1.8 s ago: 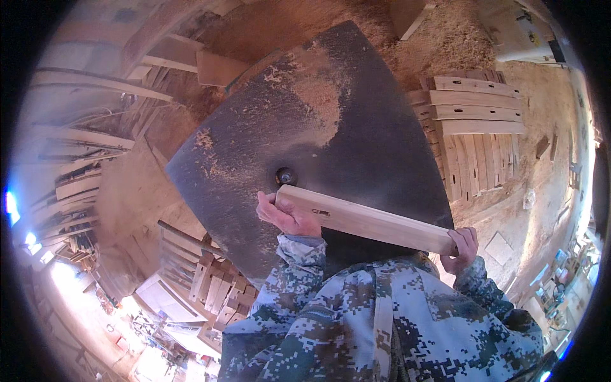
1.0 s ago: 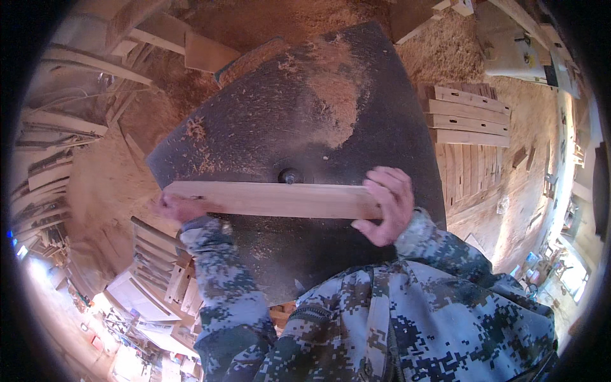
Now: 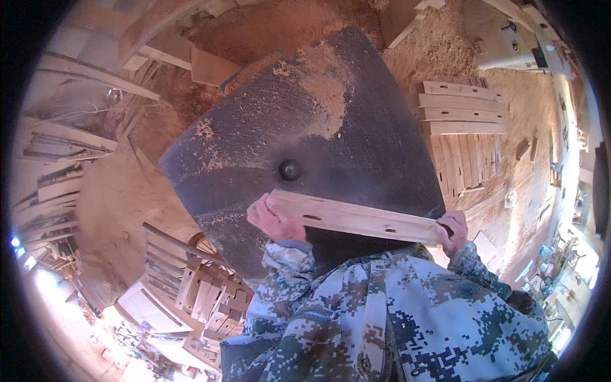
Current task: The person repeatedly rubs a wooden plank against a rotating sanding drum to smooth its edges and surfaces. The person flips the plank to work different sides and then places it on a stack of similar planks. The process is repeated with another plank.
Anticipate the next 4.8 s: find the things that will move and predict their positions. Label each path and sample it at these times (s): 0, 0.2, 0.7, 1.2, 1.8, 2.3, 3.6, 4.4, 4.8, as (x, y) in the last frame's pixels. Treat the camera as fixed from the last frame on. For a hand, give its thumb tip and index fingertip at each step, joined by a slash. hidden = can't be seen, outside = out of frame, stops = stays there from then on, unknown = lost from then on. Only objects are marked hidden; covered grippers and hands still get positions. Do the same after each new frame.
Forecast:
wooden plank with slots: (355, 219) (358, 221) (356, 222) (351, 207) (350, 196) (347, 198) (327, 191) (271, 212) (266, 225)
left hand: (269, 201)/(265, 195) (276, 196)/(267, 187) (272, 192)/(259, 180) (253, 192)/(242, 181) (248, 198)/(238, 190) (244, 196)/(232, 197) (218, 195)/(202, 202) (175, 240)/(170, 246) (179, 260)/(177, 267)
right hand: (436, 231)/(439, 222) (436, 242)/(439, 235) (431, 249)/(434, 243) (437, 222)/(441, 216) (443, 197)/(447, 190) (439, 198)/(444, 191) (426, 173)/(425, 163) (347, 167)/(325, 133) (324, 174)/(298, 138)

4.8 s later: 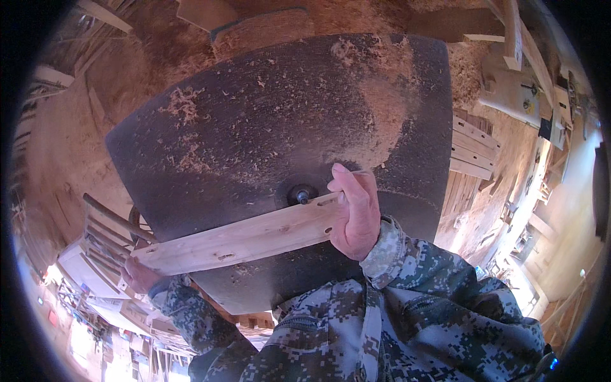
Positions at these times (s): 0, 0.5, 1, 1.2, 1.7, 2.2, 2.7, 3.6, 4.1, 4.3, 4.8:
wooden plank with slots: (243, 241) (236, 237) (287, 244) (352, 243) (358, 245) (356, 245) (353, 235) (345, 231) (351, 214) (343, 233) (413, 279)
left hand: (126, 257)/(122, 260) (130, 257)/(130, 255) (165, 234)/(152, 228) (267, 231)/(242, 218) (288, 226)/(278, 212) (282, 221)/(273, 206) (247, 215)/(229, 197) (268, 218)/(239, 206) (339, 201)/(322, 201) (330, 228)/(323, 217) (443, 307)/(456, 296)
right hand: (342, 207)/(335, 165) (331, 201)/(326, 158) (402, 231)/(405, 221) (433, 241)/(436, 236) (428, 246)/(430, 239) (426, 254)/(431, 244) (437, 236)/(444, 223) (422, 236)/(422, 238) (405, 253)/(419, 242) (392, 268)/(414, 255) (450, 305)/(461, 264)

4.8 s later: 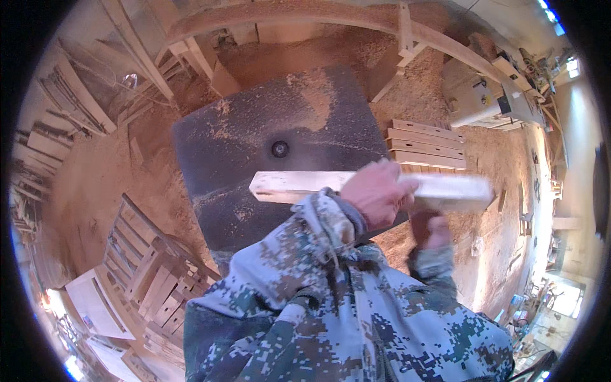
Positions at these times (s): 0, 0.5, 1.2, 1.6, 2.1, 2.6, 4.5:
wooden plank with slots: (368, 188) (336, 208) (325, 203) (320, 203) (321, 202) (315, 198) (296, 169)
left hand: (404, 198)/(410, 184) (293, 207)/(291, 192) (238, 159)/(233, 157) (240, 157)/(234, 157) (244, 153)/(239, 152) (241, 147)/(235, 146) (199, 169)/(193, 172)
right hand: (427, 218)/(420, 185) (418, 227)/(410, 232) (409, 221)/(407, 220) (413, 227)/(410, 224) (413, 229)/(411, 226) (412, 230)/(410, 224) (390, 154)/(386, 148)

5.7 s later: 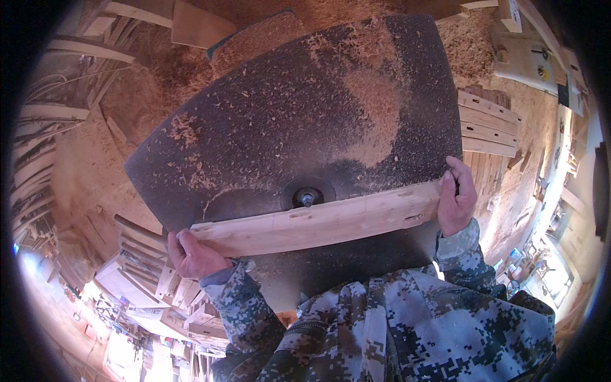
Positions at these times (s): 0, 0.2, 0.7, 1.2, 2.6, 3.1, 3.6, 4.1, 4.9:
wooden plank with slots: (323, 224) (322, 223) (313, 225) (285, 236) (272, 247) (270, 248) (251, 262) (250, 281) (286, 328)
left hand: (180, 234)/(175, 228) (179, 235)/(177, 227) (174, 238)/(165, 237) (164, 259)/(159, 258) (176, 279)/(174, 274) (179, 281)/(173, 279) (179, 300)/(180, 288) (174, 309)/(166, 289) (200, 376)/outside
right hand: (450, 175)/(449, 159) (449, 173)/(450, 157) (442, 172)/(440, 158) (397, 171)/(393, 147) (368, 184)/(367, 146) (354, 191)/(347, 152) (306, 232)/(285, 216) (371, 244)/(355, 229) (381, 252)/(376, 246)

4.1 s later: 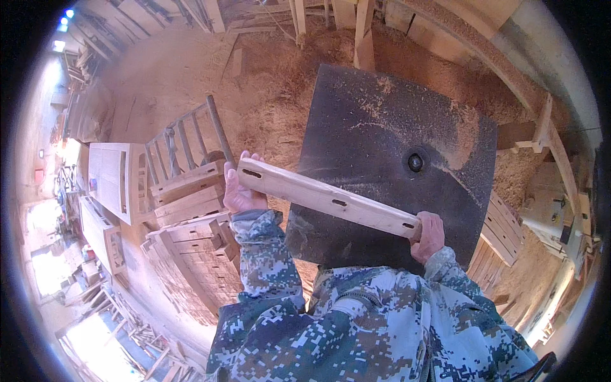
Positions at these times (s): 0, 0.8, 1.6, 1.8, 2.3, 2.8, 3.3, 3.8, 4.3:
wooden plank with slots: (329, 200) (349, 208) (430, 220) (428, 219) (435, 221) (432, 229) (431, 228) (422, 230) (422, 234)
left hand: (225, 174)/(234, 158) (228, 217)/(250, 198) (435, 209)/(431, 202) (445, 226)/(447, 210) (455, 203)/(447, 203) (450, 203)/(442, 204) (452, 204)/(444, 205) (444, 204)/(437, 205) (451, 210)/(447, 208)
right hand: (415, 238)/(417, 213) (415, 253)/(422, 235) (445, 288)/(459, 276) (450, 278)/(462, 268) (445, 277)/(459, 264) (446, 278)/(460, 262) (441, 280)/(456, 263) (438, 280)/(453, 264) (441, 287)/(458, 263)

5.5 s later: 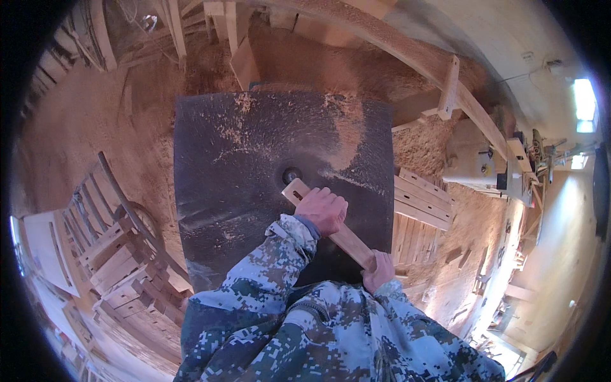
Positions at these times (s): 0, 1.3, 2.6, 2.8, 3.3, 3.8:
wooden plank with slots: (330, 225) (456, 279) (450, 274) stops
wooden plank with slots: (192, 329) (192, 329) (192, 329) (192, 329) (192, 329) (161, 364)
left hand: (343, 207)/(337, 211) (370, 264)/(375, 247) (360, 301)/(365, 281) (361, 284)/(371, 267) (188, 344)/(184, 347) (197, 349)/(187, 351)
right hand: (365, 270)/(372, 252) (397, 248)/(397, 243) (363, 259)/(361, 253) (377, 265)/(378, 262) (341, 266)/(342, 260) (343, 268)/(348, 260)

